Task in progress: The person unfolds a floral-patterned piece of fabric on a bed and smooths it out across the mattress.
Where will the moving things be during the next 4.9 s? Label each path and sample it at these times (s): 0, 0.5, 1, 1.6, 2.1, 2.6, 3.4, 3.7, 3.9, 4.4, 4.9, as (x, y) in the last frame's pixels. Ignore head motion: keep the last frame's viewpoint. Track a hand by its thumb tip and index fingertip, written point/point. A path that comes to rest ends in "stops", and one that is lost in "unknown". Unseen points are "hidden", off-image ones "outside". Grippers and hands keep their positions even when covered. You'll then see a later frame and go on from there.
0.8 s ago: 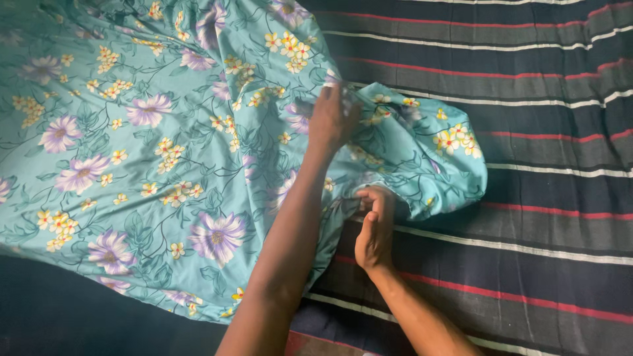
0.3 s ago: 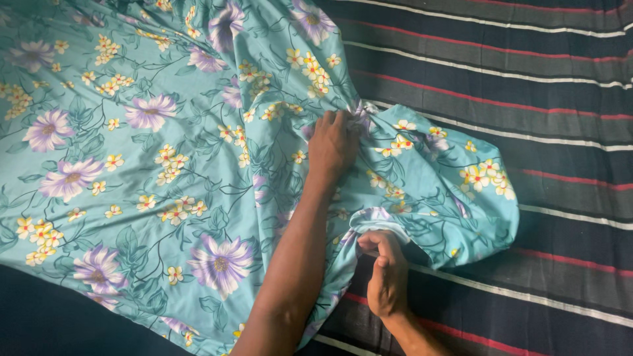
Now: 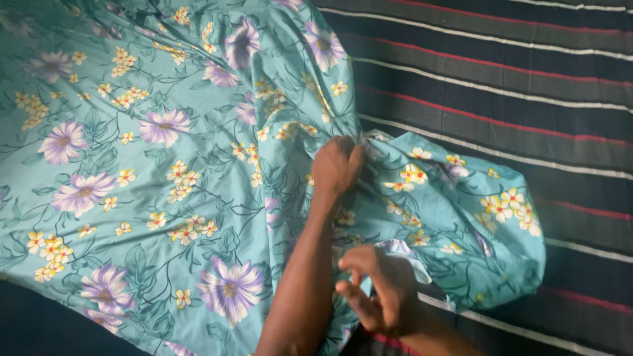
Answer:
turquoise floral fabric: (247, 160) (246, 159) (242, 167) (243, 161) (251, 162) (250, 158) (258, 164) (257, 163) (258, 163) (256, 162) (259, 168)
left hand: (358, 147)/(351, 150) (352, 147)/(348, 141) (259, 130)/(244, 137) (266, 124)/(277, 122) (298, 123)/(294, 121) (308, 124)/(308, 126) (325, 129)/(324, 131) (335, 134)/(326, 129) (336, 143)/(313, 123) (365, 146)/(362, 143) (386, 175)/(374, 148)
right hand: (343, 277)/(349, 258) (325, 76)/(333, 70) (280, 152)/(268, 146) (267, 116)/(267, 94) outside (376, 49)/(393, 26) (492, 160)/(514, 147) (482, 175)/(509, 164) (500, 171)/(505, 171) (489, 157)/(493, 149) (482, 164)/(499, 137)

